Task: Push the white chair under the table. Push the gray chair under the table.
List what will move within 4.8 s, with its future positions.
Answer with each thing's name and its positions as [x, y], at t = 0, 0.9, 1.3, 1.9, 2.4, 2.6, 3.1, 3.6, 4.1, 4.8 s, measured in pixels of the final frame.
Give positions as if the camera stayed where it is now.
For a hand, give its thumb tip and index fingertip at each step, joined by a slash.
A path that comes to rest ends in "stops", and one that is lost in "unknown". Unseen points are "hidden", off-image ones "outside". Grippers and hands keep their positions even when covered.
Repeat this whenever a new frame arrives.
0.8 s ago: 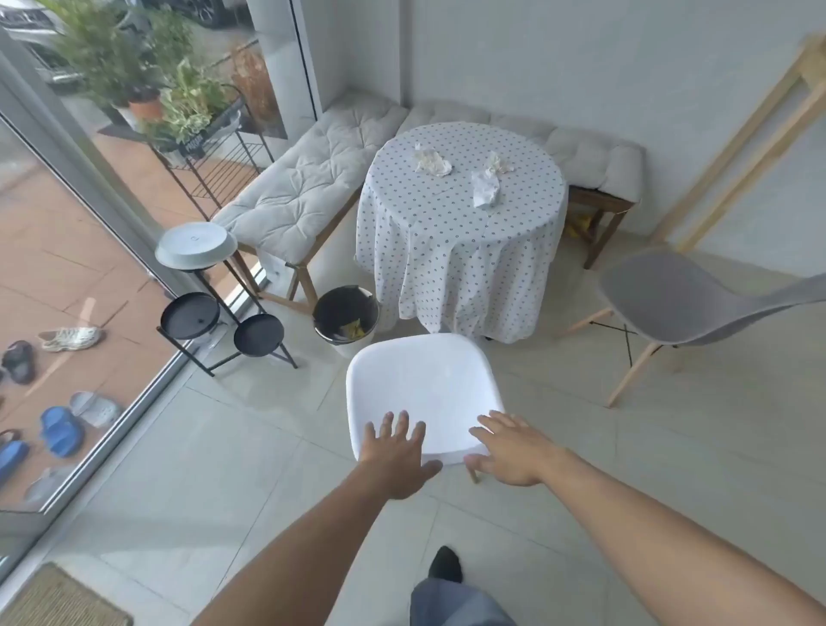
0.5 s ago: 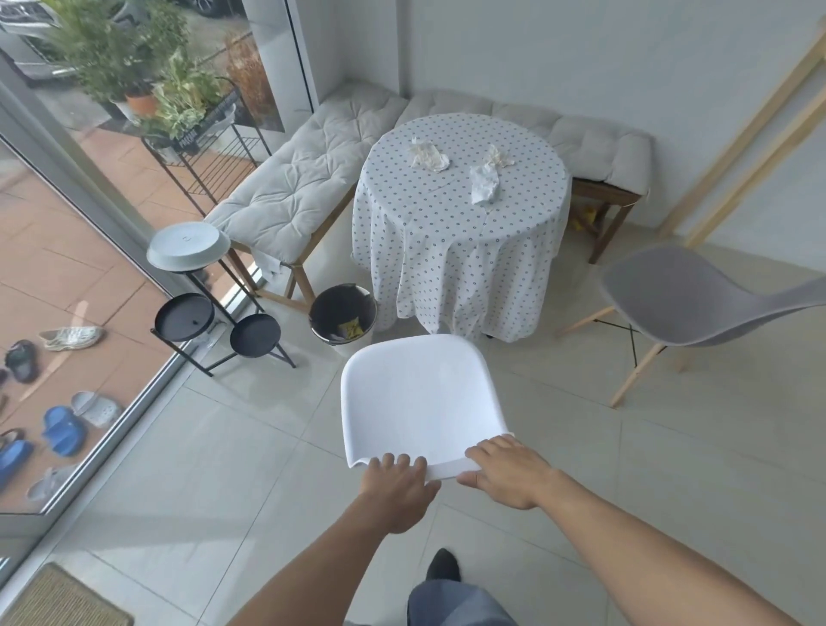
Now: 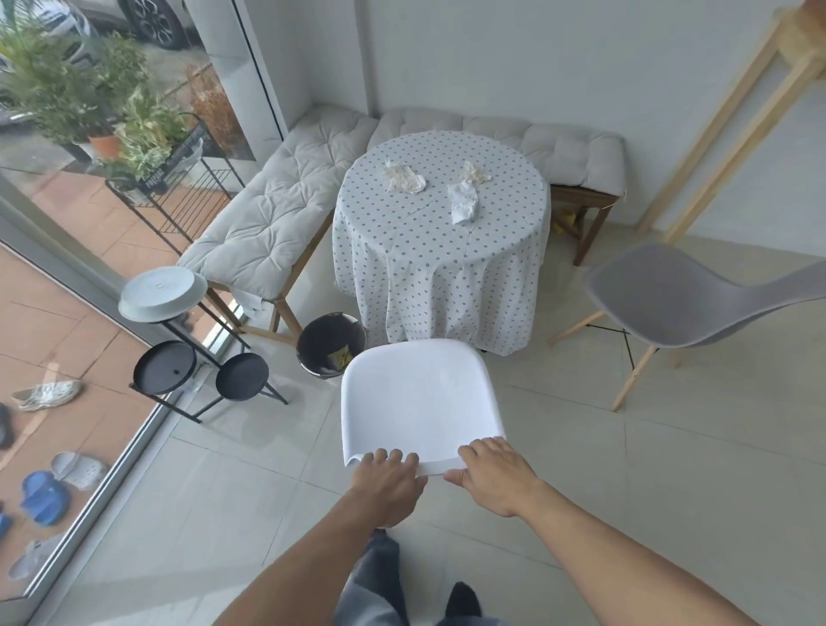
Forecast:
white chair: [421, 405] [421, 310] [427, 304] [447, 321] stops
gray chair: [678, 301] [678, 301] [678, 301] [678, 301] [678, 301] [678, 301] [678, 301] [678, 301] [681, 291] [621, 255]
left hand: [420, 474]/[401, 466] [392, 331]/[384, 329] [412, 311]/[405, 307] [589, 260]/[578, 232] [752, 270]/[735, 239] [778, 271]/[759, 241] outside/[796, 242] outside/[810, 281] outside [768, 215]/[740, 237]
right hand: [448, 470]/[472, 462] [418, 337]/[435, 342] [434, 316]/[456, 315] [641, 274]/[663, 264] outside outside outside outside outside [759, 217]/[737, 219]

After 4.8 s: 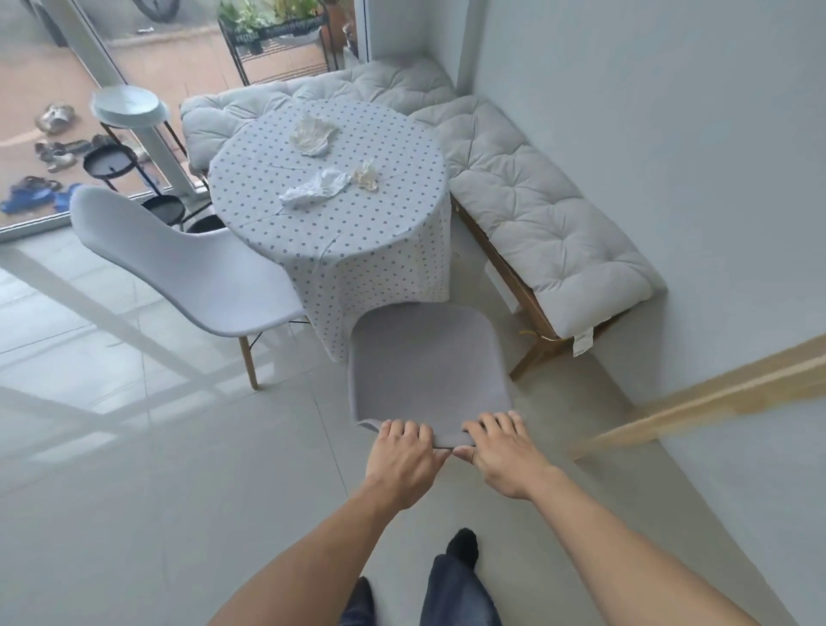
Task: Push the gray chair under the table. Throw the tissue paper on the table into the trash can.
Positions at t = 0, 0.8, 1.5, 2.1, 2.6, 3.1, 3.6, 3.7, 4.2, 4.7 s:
gray chair: [429, 372] [412, 306] [399, 306] stops
white tissue: [315, 188] [315, 188] [315, 188] [315, 188] [315, 188] [315, 188] [323, 189] [320, 192] [309, 132] [321, 137]
small crumpled tissue: [366, 177] [366, 177] [366, 177] [366, 177] [366, 177] [366, 177] [359, 176] [356, 179] [335, 152] [334, 147]
left hand: [449, 448]/[418, 443] [452, 324]/[430, 333] [402, 292]/[380, 272] [271, 212]/[255, 191] [274, 186]/[273, 159] [313, 200]/[342, 167] [302, 205]/[325, 188] [298, 199]/[318, 193] [294, 135]/[305, 137] [319, 149]/[322, 134]
right hand: [458, 445]/[468, 430] [464, 313]/[464, 310] [450, 288]/[454, 270] [335, 211]/[353, 196] [331, 172]/[349, 159] [350, 176]/[362, 157] [359, 188]/[356, 173] [361, 185]/[357, 177] [342, 154]/[336, 151] [337, 148]/[336, 144]

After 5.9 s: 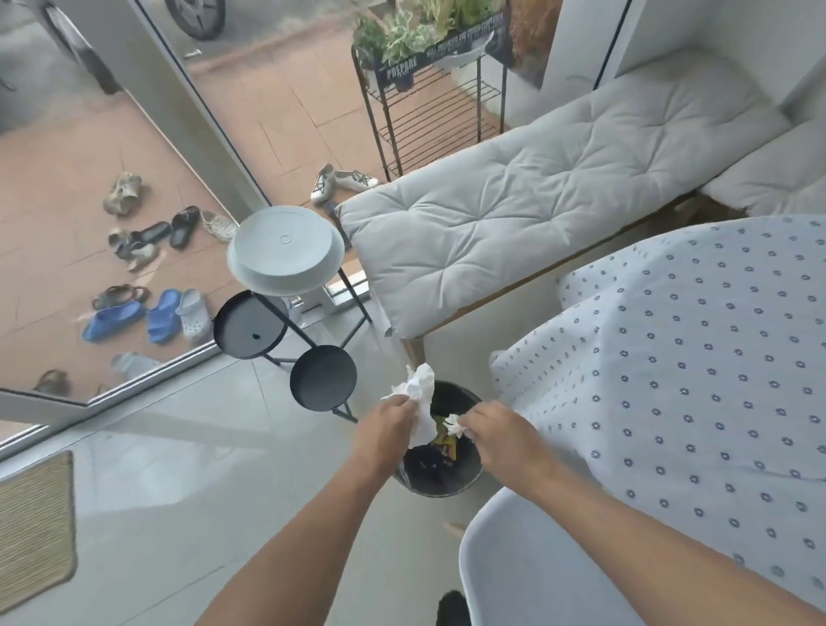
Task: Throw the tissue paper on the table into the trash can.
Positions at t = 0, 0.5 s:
white tissue: [419, 403] [430, 440]
small crumpled tissue: [453, 425] [444, 439]
large stained tissue: [408, 387] [425, 420]
left hand: [401, 424]/[406, 423] [423, 453]/[425, 439]
right hand: [477, 427]/[466, 427] [455, 444]/[450, 446]

